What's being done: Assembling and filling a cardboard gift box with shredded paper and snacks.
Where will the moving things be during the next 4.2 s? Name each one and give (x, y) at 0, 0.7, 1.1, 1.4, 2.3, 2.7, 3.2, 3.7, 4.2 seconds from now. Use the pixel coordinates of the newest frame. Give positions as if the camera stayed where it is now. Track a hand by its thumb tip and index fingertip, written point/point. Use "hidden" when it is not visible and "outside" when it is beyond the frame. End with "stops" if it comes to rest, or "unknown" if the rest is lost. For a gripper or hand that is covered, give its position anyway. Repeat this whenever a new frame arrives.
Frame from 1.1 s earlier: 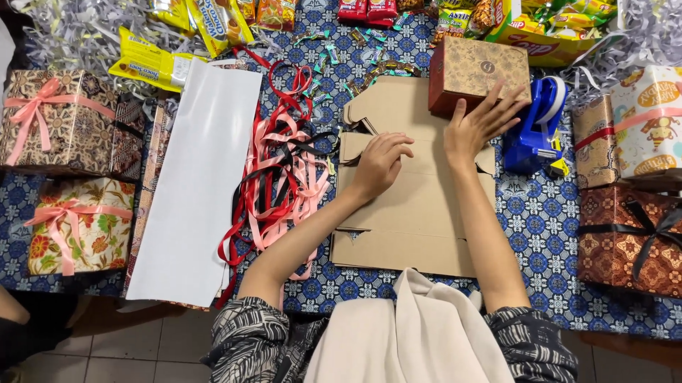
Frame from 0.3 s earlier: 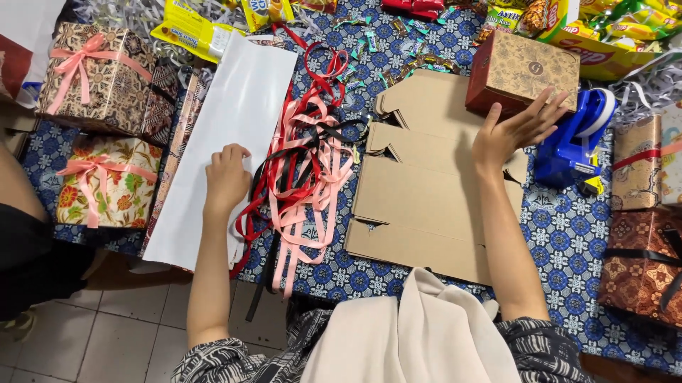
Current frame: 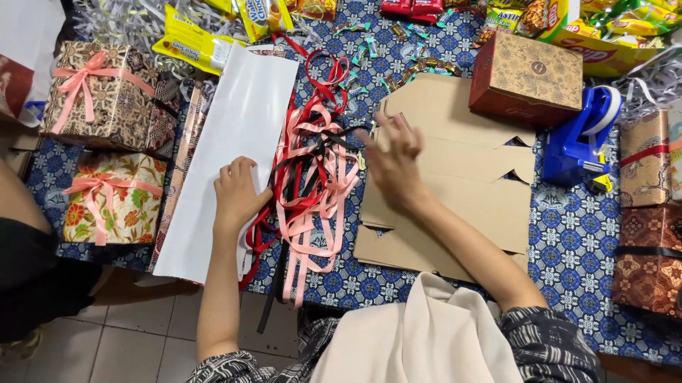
brown batik wrapping paper with white back: (227, 163) (219, 160) (212, 163) (194, 154) (192, 162) (194, 158) (173, 150) (172, 151) (184, 159)
diagonally striped batik wrapping paper: hidden (248, 162) (248, 162) (248, 162) (248, 162) (248, 162) (221, 165) (220, 166) (211, 179)
left hand: (267, 192)/(255, 169) (210, 175)/(212, 155) (192, 168)/(181, 150) (145, 164)/(128, 144) (233, 188)/(227, 161) (209, 183)/(217, 158) (167, 171)/(175, 162) (164, 175)/(172, 158) (212, 180)/(211, 168)
right hand: (365, 147)/(355, 130) (305, 184)/(300, 173) (290, 181)/(283, 166) (282, 189)/(279, 182) (260, 208)/(249, 191) (260, 208)/(249, 191) (253, 183)/(236, 178) (240, 168)/(237, 171) (284, 117)/(243, 122)

